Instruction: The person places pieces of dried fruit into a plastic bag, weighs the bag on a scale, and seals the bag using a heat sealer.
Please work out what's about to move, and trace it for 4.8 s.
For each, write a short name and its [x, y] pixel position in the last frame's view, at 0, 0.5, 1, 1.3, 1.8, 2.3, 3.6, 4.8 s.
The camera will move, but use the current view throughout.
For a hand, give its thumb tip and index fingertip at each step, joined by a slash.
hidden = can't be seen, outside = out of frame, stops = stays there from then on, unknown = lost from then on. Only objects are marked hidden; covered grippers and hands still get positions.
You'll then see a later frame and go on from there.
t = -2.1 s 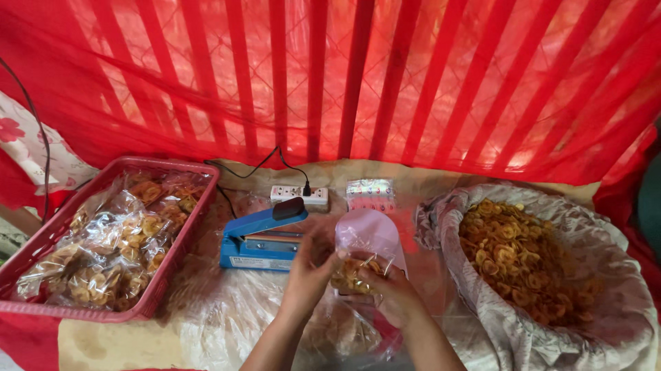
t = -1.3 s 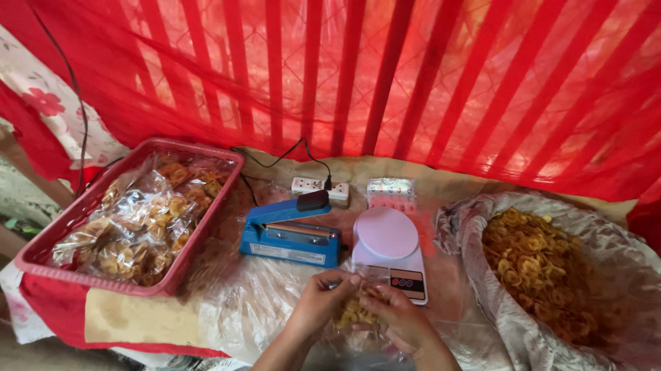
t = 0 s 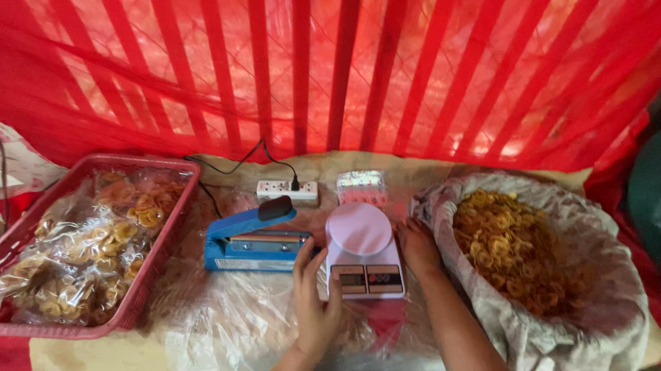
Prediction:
small clear plastic bag: hidden [381, 239] [375, 253] [377, 259] [381, 269] [393, 249] [418, 232] [387, 219]
handful of dried fruit slices: hidden hidden hidden hidden hidden hidden [439, 204] [389, 187]
left hand: [334, 273]/[325, 251] [366, 240]/[357, 219] [360, 242]/[361, 244] [381, 264]/[358, 233] [378, 266]/[371, 247] [371, 250]/[386, 233] [403, 233]/[412, 218] [380, 210]/[384, 192]
right hand: [401, 233]/[401, 226] [411, 231]/[402, 231] [406, 261]/[401, 252] [388, 264]/[389, 257] [392, 270]/[396, 262] [417, 242]/[412, 230] [441, 205]/[432, 187] [387, 183]/[390, 171]

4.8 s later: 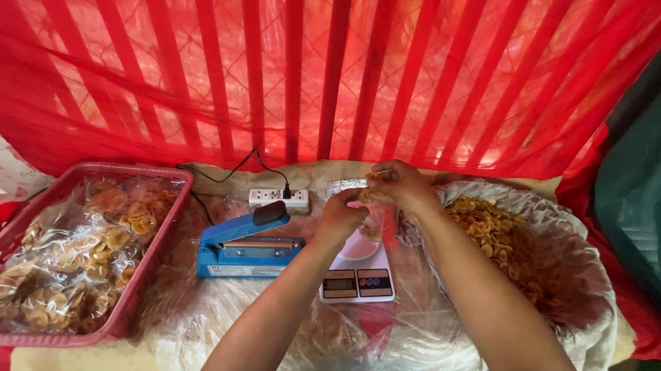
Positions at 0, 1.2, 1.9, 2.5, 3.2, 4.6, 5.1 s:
small clear plastic bag: [372, 220] [378, 236] [374, 231] [363, 228] [368, 226] [353, 223] [354, 226]
handful of dried fruit slices: [374, 189] [379, 212] [371, 210] [371, 219] [371, 232] [354, 230] [355, 233]
left hand: [365, 211]/[368, 193] [376, 217]/[378, 202] [369, 216]/[370, 197] [358, 214]/[367, 203] [353, 207]/[367, 197] [342, 209]/[350, 197] [341, 210]/[353, 198]
right hand: [371, 184]/[374, 173] [375, 221]/[379, 209] [373, 220]/[369, 210] [382, 231]/[361, 219] [382, 223]/[379, 214] [482, 268]/[486, 250] [494, 275]/[502, 265]

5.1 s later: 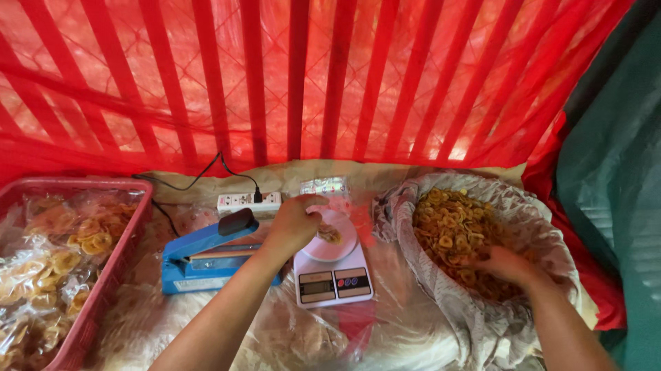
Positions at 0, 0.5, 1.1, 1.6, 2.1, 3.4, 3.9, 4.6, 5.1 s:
small clear plastic bag: [328, 228] [327, 227] [329, 231] [329, 233] [351, 235] [325, 221] [329, 226] [345, 239] [336, 231]
handful of dried fruit slices: [329, 235] [326, 233] [330, 237] [330, 239] [351, 243] hidden hidden hidden hidden
handful of dried fruit slices: hidden hidden [484, 251] [473, 234] [356, 203] hidden hidden hidden hidden
handful of dried fruit slices: hidden hidden hidden hidden hidden hidden [498, 260] [359, 210] hidden
left hand: [314, 213]/[326, 200] [312, 216]/[324, 202] [314, 219]/[324, 204] [317, 222]/[327, 206] [338, 225]/[347, 208] [316, 212]/[324, 195] [316, 216]/[327, 200] [336, 228]/[347, 213] [328, 220]/[336, 204]
right hand: [468, 262]/[474, 253] [479, 233]/[475, 232] [472, 259]/[477, 241] [470, 228]/[466, 217] [353, 208]/[348, 196] [473, 270]/[487, 267] [487, 253]/[483, 248] [354, 216]/[353, 206] [358, 238]/[342, 231]

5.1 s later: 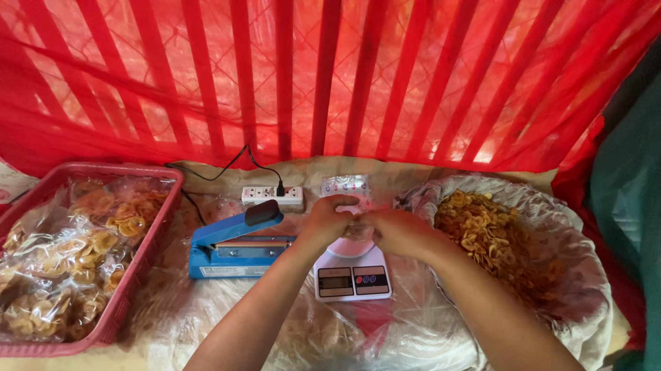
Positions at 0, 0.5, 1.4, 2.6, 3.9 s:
small clear plastic bag: [356, 229] [358, 230] [348, 228] [356, 224] [343, 230]
left hand: [348, 217]/[357, 202] [346, 212]/[350, 206] [330, 245]/[340, 231] [335, 238]/[337, 220] [325, 298]/[313, 257]
right hand: [378, 237]/[363, 229] [378, 226]/[375, 228] [397, 248]/[392, 236] [378, 230]/[381, 223] [335, 311]/[346, 275]

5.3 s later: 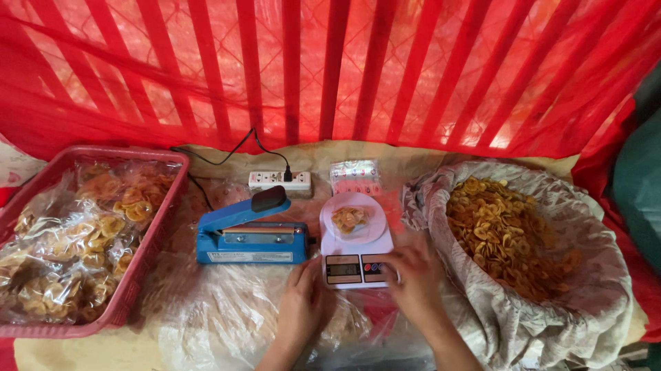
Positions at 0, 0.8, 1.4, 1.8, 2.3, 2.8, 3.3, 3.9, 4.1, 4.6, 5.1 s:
small clear plastic bag: [350, 218] [350, 218] [353, 218] [363, 226] [374, 210] [373, 209] [372, 223] [354, 230] [355, 231] [364, 236] [364, 240]
left hand: [322, 286]/[320, 255] [319, 261]/[323, 245] [336, 252]/[347, 230] [346, 216]/[343, 209] [363, 185]/[361, 176] [360, 194]/[350, 169] [357, 227]/[357, 218] [333, 208]/[345, 210] [331, 209]/[345, 209] [349, 224]/[356, 223] [338, 220]/[350, 218]
right hand: [385, 271]/[380, 260] [395, 247]/[395, 239] [383, 252]/[366, 231] [386, 222]/[390, 213] [402, 195]/[404, 168] [393, 199]/[390, 194] [391, 209]/[385, 205] [373, 228]/[367, 226] [381, 232]/[376, 222] [377, 238]/[378, 231] [395, 235]/[391, 231]

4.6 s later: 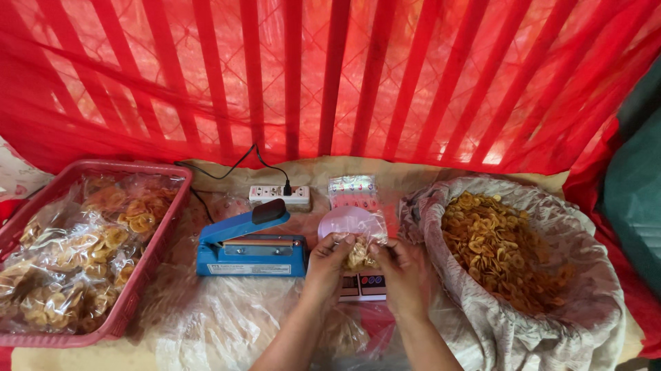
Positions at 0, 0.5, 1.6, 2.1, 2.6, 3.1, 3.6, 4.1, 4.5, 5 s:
small clear plastic bag: [362, 248] [362, 253] [355, 256] [354, 260] [355, 264] [356, 264] [339, 254] [275, 246] [253, 244] [257, 248]
left hand: [347, 237]/[354, 236] [337, 232]/[349, 231] [333, 238]/[342, 230] [335, 241]/[343, 229] [340, 246]/[349, 243] [339, 242]/[346, 242] [305, 234]/[313, 235] [249, 259]/[261, 255] [242, 248]/[256, 249] [253, 249]/[262, 251]
right hand: [376, 251]/[376, 243] [392, 247]/[389, 243] [377, 263]/[374, 260] [384, 261]/[379, 251] [381, 250]/[378, 244] [384, 250]/[374, 247] [357, 234]/[351, 232] [294, 212]/[285, 203] [279, 247]/[262, 239] [287, 251]/[273, 243]

